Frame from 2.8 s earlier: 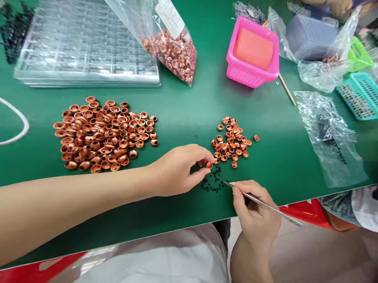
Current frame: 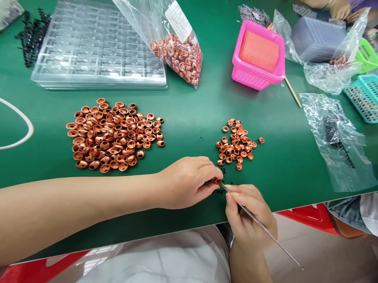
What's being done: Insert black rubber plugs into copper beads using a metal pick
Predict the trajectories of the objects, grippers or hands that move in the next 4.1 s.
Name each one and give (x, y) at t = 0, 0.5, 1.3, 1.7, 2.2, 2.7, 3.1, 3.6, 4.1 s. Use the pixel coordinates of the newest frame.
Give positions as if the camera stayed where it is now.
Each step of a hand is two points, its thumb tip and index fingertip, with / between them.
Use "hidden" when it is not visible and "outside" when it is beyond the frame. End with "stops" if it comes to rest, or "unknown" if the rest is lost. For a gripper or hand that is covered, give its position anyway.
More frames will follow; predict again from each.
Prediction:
metal tweezers: (261, 225) (261, 227) (262, 225) (255, 232) (267, 232) (284, 219) (284, 250) (237, 239) (236, 248)
copper bead: (217, 182) (217, 182) (217, 182) (219, 183) (221, 185) (221, 186) (222, 188) (220, 204) (220, 207)
left hand: (218, 182)/(221, 184) (218, 182)/(220, 184) (218, 183)/(220, 183) (213, 184)/(216, 187) (220, 185)/(225, 187) (222, 191)/(224, 190) (223, 193)/(225, 194) (221, 208)/(224, 206) (221, 209)/(224, 213)
right hand: (229, 197)/(233, 199) (230, 197)/(232, 198) (229, 197)/(232, 198) (224, 201)/(224, 201) (231, 201)/(237, 202) (265, 207)/(264, 204) (261, 215)/(252, 204) (230, 218)/(219, 207) (231, 223)/(217, 213)

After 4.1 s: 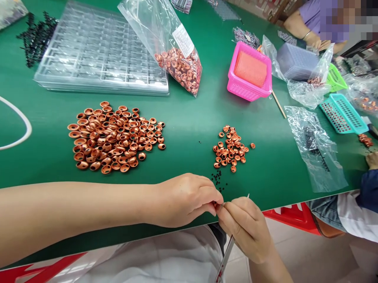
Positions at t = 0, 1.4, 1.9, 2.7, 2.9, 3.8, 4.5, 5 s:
metal tweezers: (232, 241) (283, 207) (254, 207) (253, 210) (255, 210) (254, 212) (254, 214) (253, 215)
copper bead: (217, 205) (213, 177) (213, 177) (214, 180) stops
left hand: (218, 206)/(221, 210) (211, 180)/(215, 179) (212, 178)/(217, 178) (213, 181)/(217, 181) stops
right hand: (226, 220)/(214, 210) (255, 196)/(246, 188) (229, 195)/(236, 191) (227, 193)/(230, 190) (229, 193)/(232, 190) (227, 193)/(230, 191) (227, 196)/(230, 192) (225, 196)/(228, 193)

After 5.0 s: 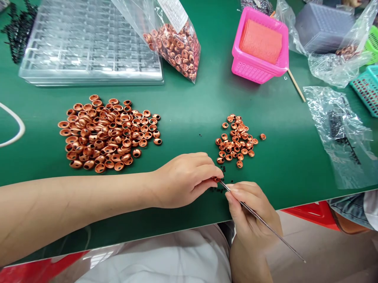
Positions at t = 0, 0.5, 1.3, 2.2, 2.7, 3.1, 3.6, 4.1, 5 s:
metal tweezers: (262, 221) (263, 226) (258, 230) (261, 230) (261, 229) (261, 226) (261, 226) (261, 236) (283, 235)
left hand: (216, 179)/(221, 182) (217, 181)/(221, 180) (218, 181)/(220, 180) (218, 181)/(221, 181) (219, 182)/(221, 182) (217, 181)/(222, 182) (219, 183)/(218, 184) (218, 182)/(220, 186) (220, 187)/(224, 186)
right hand: (230, 195)/(232, 194) (231, 195)/(234, 195) (227, 196)/(228, 195) (230, 197)/(233, 196) (229, 197)/(231, 195) (230, 196)/(233, 195) (228, 199)/(231, 197) (227, 202)/(230, 200) (249, 205)/(253, 206)

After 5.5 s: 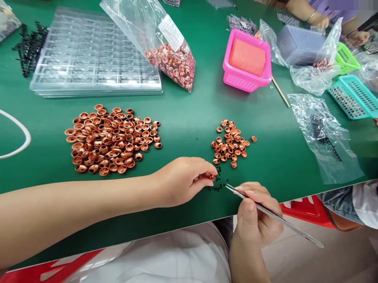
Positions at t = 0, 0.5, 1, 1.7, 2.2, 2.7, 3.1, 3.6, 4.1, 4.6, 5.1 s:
metal tweezers: (274, 215) (272, 215) (267, 207) (265, 205) (264, 205) (270, 215) (260, 209) (259, 211) (257, 213) (257, 212) (255, 216)
copper bead: (211, 177) (212, 172) (213, 167) (213, 167) (213, 169) (216, 178) stops
left hand: (211, 178)/(215, 176) (212, 185)/(211, 185) (212, 170)/(216, 169) (211, 170)/(215, 169) (211, 172)/(215, 169) (214, 181)/(218, 181) stops
right hand: (248, 200)/(250, 197) (246, 199)/(249, 199) (239, 194)/(243, 189) (238, 194)/(240, 194) (237, 194)/(240, 193) (236, 195)/(244, 195) (229, 191)/(234, 190) (226, 192)/(230, 189) (226, 192)/(229, 190) (226, 192)/(229, 191) (224, 193)/(226, 192)

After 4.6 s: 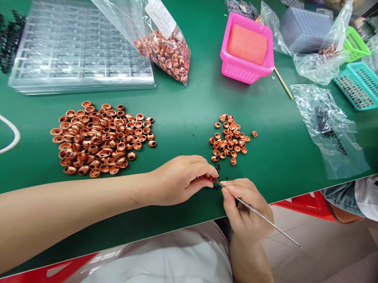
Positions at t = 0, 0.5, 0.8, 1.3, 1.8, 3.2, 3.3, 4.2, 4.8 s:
metal tweezers: (258, 213) (256, 218) (253, 223) (253, 224) hidden (227, 241) (226, 244) (228, 226) (234, 229)
copper bead: (213, 179) (212, 179) (212, 179) (213, 178) (214, 179) (214, 204) (214, 206) (214, 194) (217, 191)
left hand: (211, 181)/(216, 182) (212, 180)/(217, 181) (213, 179)/(217, 180) (213, 180)/(216, 181) (213, 182)/(217, 182) (213, 204)/(217, 209) (212, 205)/(217, 210) (213, 197)/(216, 199) (217, 196)/(219, 194)

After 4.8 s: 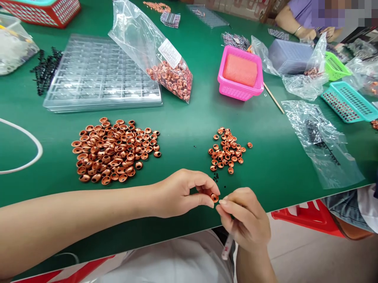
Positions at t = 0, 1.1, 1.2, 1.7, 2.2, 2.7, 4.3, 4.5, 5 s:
metal tweezers: (231, 234) (220, 222) (221, 224) (218, 213) (217, 210) (239, 203) hidden (231, 121) (234, 128)
left hand: (215, 202)/(217, 201) (213, 204)/(216, 203) (210, 198)/(212, 196) (158, 155)/(157, 148) (158, 159)/(157, 146) (159, 177)/(166, 163) (183, 154)/(194, 138) (182, 152)/(191, 137) (172, 142)/(176, 129)
right hand: (223, 206)/(221, 204) (216, 207)/(212, 207) (218, 204)/(214, 205) (221, 201)/(219, 202) (222, 203)/(219, 203) (233, 198)/(230, 194) unknown

